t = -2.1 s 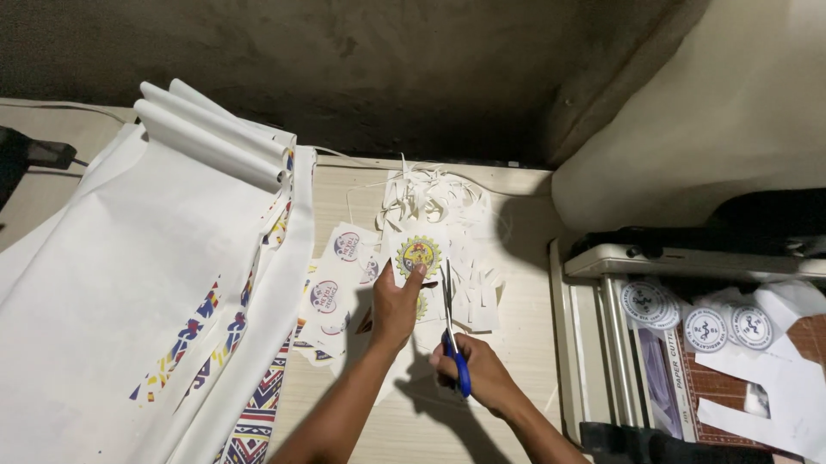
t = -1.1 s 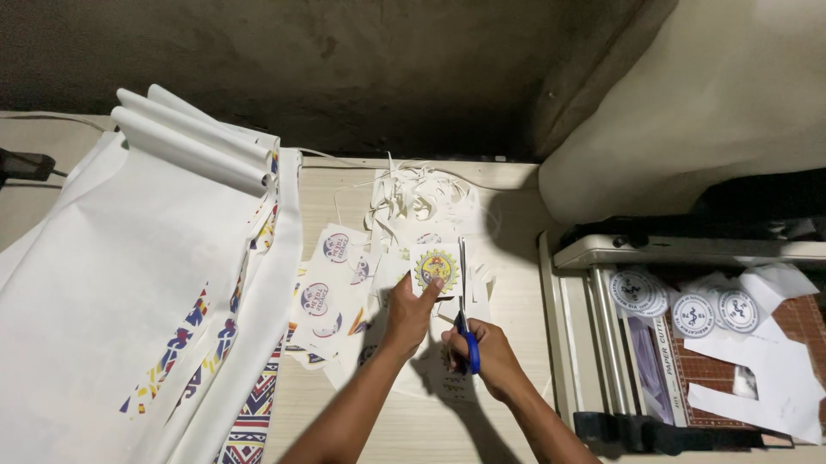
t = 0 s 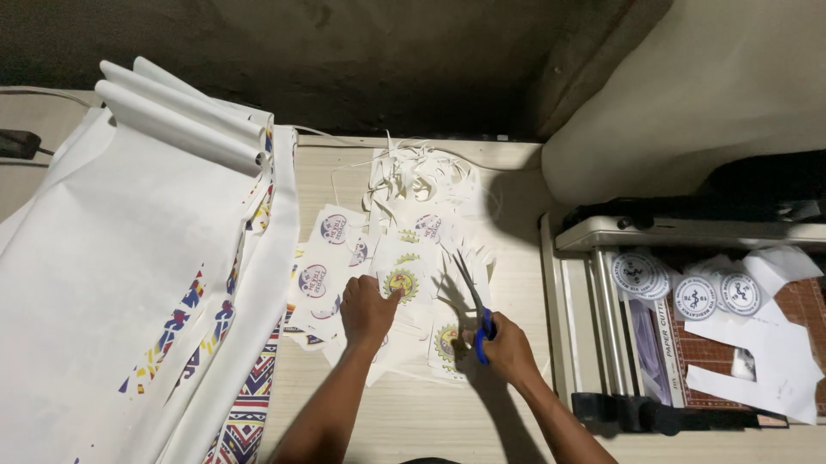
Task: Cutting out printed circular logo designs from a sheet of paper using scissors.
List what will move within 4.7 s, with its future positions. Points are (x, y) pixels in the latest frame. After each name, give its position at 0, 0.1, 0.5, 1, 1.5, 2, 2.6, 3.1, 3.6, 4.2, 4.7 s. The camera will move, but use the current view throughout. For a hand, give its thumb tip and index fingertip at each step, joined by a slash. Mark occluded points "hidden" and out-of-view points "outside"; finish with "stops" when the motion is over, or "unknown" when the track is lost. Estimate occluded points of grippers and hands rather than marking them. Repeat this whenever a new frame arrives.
blue-handled scissors: (478, 307) (476, 307) (466, 265) (451, 265) (442, 313) (447, 308) (468, 317) (485, 338) (481, 335) (465, 269) (461, 241)
paper square with yellow gear logo: (401, 282) (404, 285) (419, 282) (408, 258) (404, 247) (411, 246) (436, 285) (448, 347) stops
left hand: (403, 293)/(375, 289) (399, 291)/(376, 285) (402, 278)/(397, 276) (415, 275)/(413, 265) (410, 260)/(410, 245) (419, 261)/(418, 245) (441, 302)/(439, 291) (417, 317)/(403, 302) (411, 281)/(388, 276) (389, 265)/(386, 263) (385, 272)/(387, 270)
right hand: (464, 332)/(476, 335) (460, 333)/(475, 334) (442, 290)/(451, 286) (426, 288)/(432, 287) (421, 343)/(429, 344) (427, 338)/(438, 344) (451, 333)/(451, 343) (468, 357)/(485, 360) (462, 356)/(476, 357) (451, 297)/(460, 290) (441, 267)/(453, 263)

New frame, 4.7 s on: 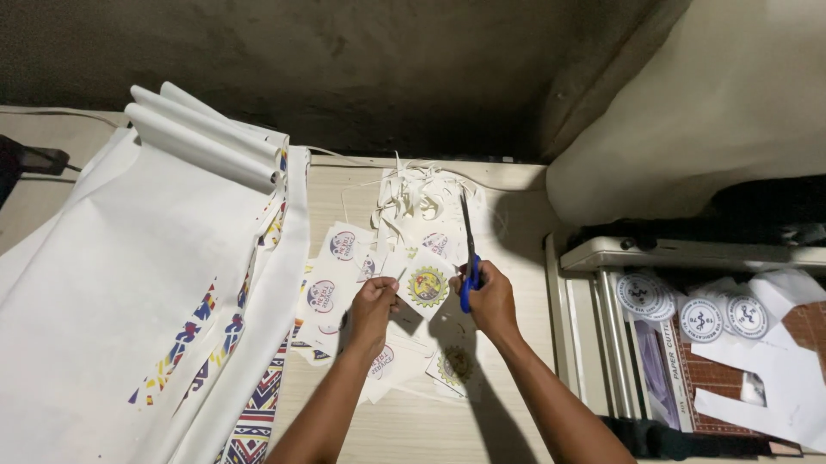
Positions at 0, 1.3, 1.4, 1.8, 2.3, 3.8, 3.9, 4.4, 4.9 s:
blue-handled scissors: (470, 255) (440, 334) (438, 333) (442, 320) (457, 317) (483, 333) (486, 327) (486, 276) (465, 311)
paper square with yellow gear logo: (426, 285) (383, 255) (385, 256) (400, 255) (425, 263) (459, 364) stops
paper square with yellow gear logo: hidden (415, 294) (415, 294) hidden hidden (423, 281) (409, 268) (439, 288) (407, 271)
left hand: (395, 285)/(397, 283) (404, 267)/(405, 258) (408, 267)/(409, 259) (420, 266)/(418, 257) (439, 274)/(435, 261) (417, 294)/(397, 279) (412, 289)/(400, 282) (425, 297)/(426, 282) (417, 283)/(415, 272)
right hand: (450, 280)/(462, 277) (422, 365)/(430, 360) (419, 365)/(426, 362) (423, 349)/(430, 353) (436, 341)/(445, 349) (469, 360)/(483, 362) (469, 353)/(481, 353) (458, 299)/(464, 298) (439, 329)/(446, 327)

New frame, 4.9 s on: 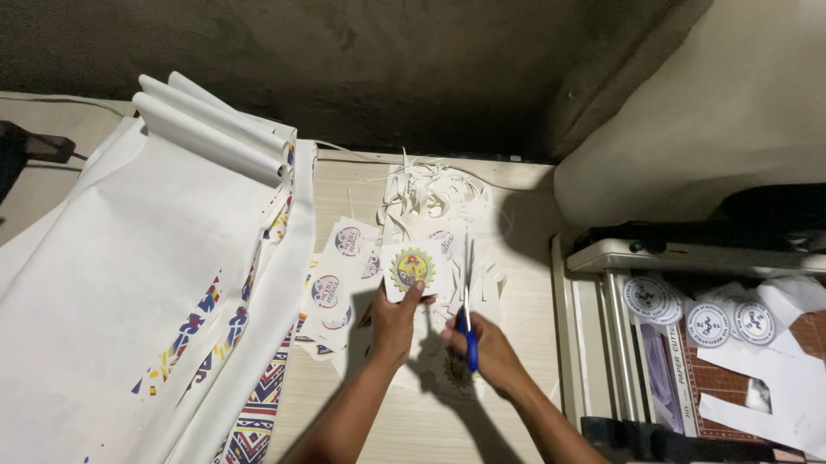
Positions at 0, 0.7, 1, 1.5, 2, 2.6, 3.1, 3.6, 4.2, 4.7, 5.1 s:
blue-handled scissors: (469, 312) (456, 326) (462, 329) (476, 344) (500, 292) (470, 316) (450, 330) (455, 334) (479, 341) (491, 339) (491, 345)
paper square with yellow gear logo: (412, 269) (423, 261) (431, 263) (455, 297) (464, 346) (457, 372) hidden hidden hidden hidden hidden
paper square with yellow gear logo: (424, 287) (424, 287) (424, 287) (424, 287) (424, 287) (415, 278) (415, 267) (420, 266) (453, 296) (460, 366) (460, 366)
left hand: (422, 282)/(419, 270) (432, 273)/(427, 259) (441, 276)/(439, 266) (461, 309)/(457, 300) (455, 349)/(454, 345) (426, 289)/(420, 278) (424, 276)/(420, 263) (429, 276)/(425, 263) (459, 306)/(454, 295) (425, 323)/(410, 309) (418, 302)/(397, 298)
right hand: (442, 329)/(449, 327) (435, 353)/(442, 358) (445, 354)/(449, 359) (459, 361)/(457, 367) (478, 320)/(482, 309) (447, 334)/(450, 336) (432, 359)/(437, 361) (438, 360)/(442, 364) (463, 356)/(463, 366) (479, 365)/(493, 363) (477, 370)/(489, 368)

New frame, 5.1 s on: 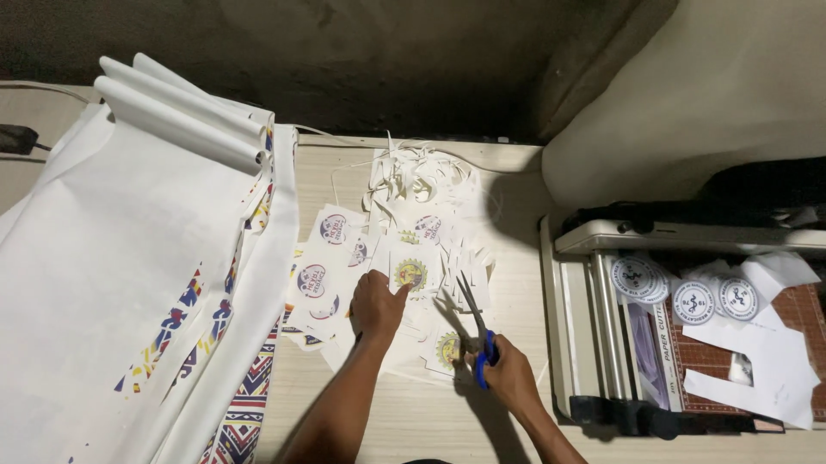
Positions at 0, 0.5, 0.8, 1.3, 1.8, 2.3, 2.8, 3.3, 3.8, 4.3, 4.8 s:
blue-handled scissors: (481, 330) (472, 310) (468, 312) (467, 267) (466, 255) (440, 316) (446, 307) (454, 301) (501, 289) (490, 317) (476, 323)
paper square with yellow gear logo: (410, 275) (409, 274) (410, 273) (407, 262) (407, 262) (403, 250) (407, 243) (426, 258) (450, 311) (451, 364) (451, 364)
left hand: (407, 289)/(385, 284) (402, 286)/(379, 280) (403, 287)/(385, 284) (398, 267)/(391, 263) (415, 274)/(407, 258) (412, 259)/(407, 245) (416, 251)/(414, 239) (434, 268)/(431, 252) (454, 319)/(451, 302) (404, 288)/(384, 284) (411, 287)/(389, 287)
right hand: (467, 355)/(479, 353) (457, 336)/(469, 333) (455, 340)/(465, 339) (449, 296)/(459, 284) (440, 279)/(445, 274) (421, 348)/(428, 345) (430, 336)/(434, 340) (436, 323)/(440, 329) (478, 308)/(478, 307) (478, 343)/(487, 342) (463, 350)/(475, 349)

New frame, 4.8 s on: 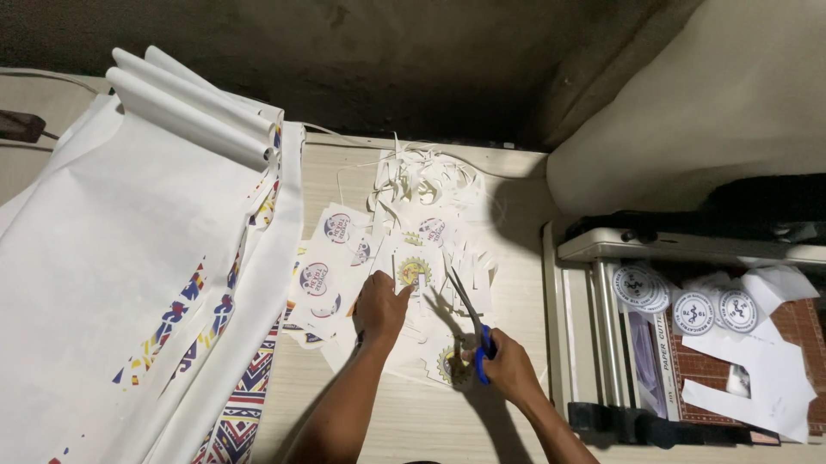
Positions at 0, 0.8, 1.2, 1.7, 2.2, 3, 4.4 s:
blue-handled scissors: (478, 326) (478, 318) (468, 259) (462, 244) (433, 304) (455, 305) (476, 331)
paper square with yellow gear logo: (414, 273) (399, 264) (420, 294) (403, 260) (394, 234) (425, 252) (449, 366)
left hand: (412, 289)/(391, 288) (387, 271)/(382, 269) (409, 280)/(410, 275) (412, 275)/(405, 266) (404, 248)/(402, 240) (434, 263)/(433, 256) (404, 292)/(386, 282)
right hand: (463, 353)/(476, 352) (467, 344)/(475, 343) (447, 285)/(458, 275) (436, 268)/(445, 262) (415, 337)/(420, 335) (434, 327)/(439, 333) (460, 357)/(476, 354)

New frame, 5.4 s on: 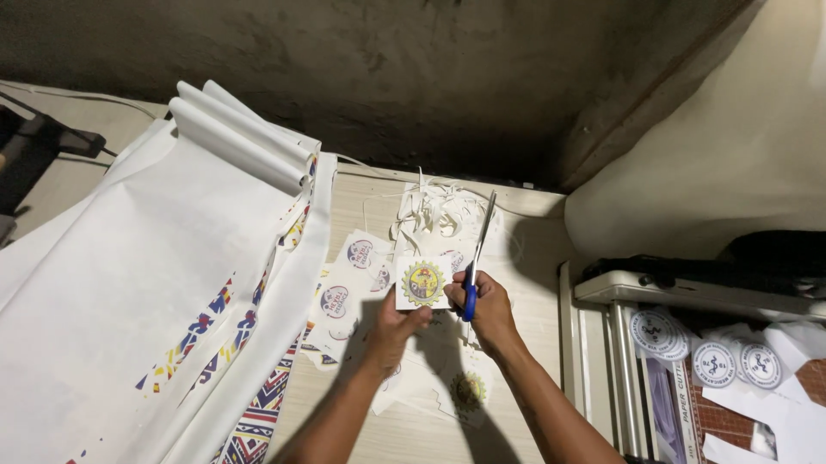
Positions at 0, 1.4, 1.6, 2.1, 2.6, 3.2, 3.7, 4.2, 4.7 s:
blue-handled scissors: (474, 264) (459, 333) (478, 336) (516, 355) (511, 354) (503, 338) (472, 272) (506, 278) (463, 324)
paper square with yellow gear logo: (423, 282) (429, 267) (452, 291) (479, 352) (473, 382) stops
paper square with yellow gear logo: hidden (445, 303) (445, 303) (445, 303) (445, 298) (438, 289) (432, 297) (456, 294) (412, 262)
left hand: (426, 308)/(422, 286) (441, 280)/(436, 269) (463, 304)/(459, 296) (483, 363)/(463, 338) (437, 311)/(415, 293) (424, 293)/(418, 290) (418, 289)/(415, 283) (417, 296)/(412, 277) (420, 273)/(415, 262)
right hand: (448, 287)/(452, 281) (439, 356)/(445, 363) (456, 357)/(463, 365) (491, 371)/(493, 378) (491, 376)/(502, 381) (485, 360)/(492, 358) (452, 299)/(463, 291) (480, 297)/(485, 294) (442, 341)/(449, 339)

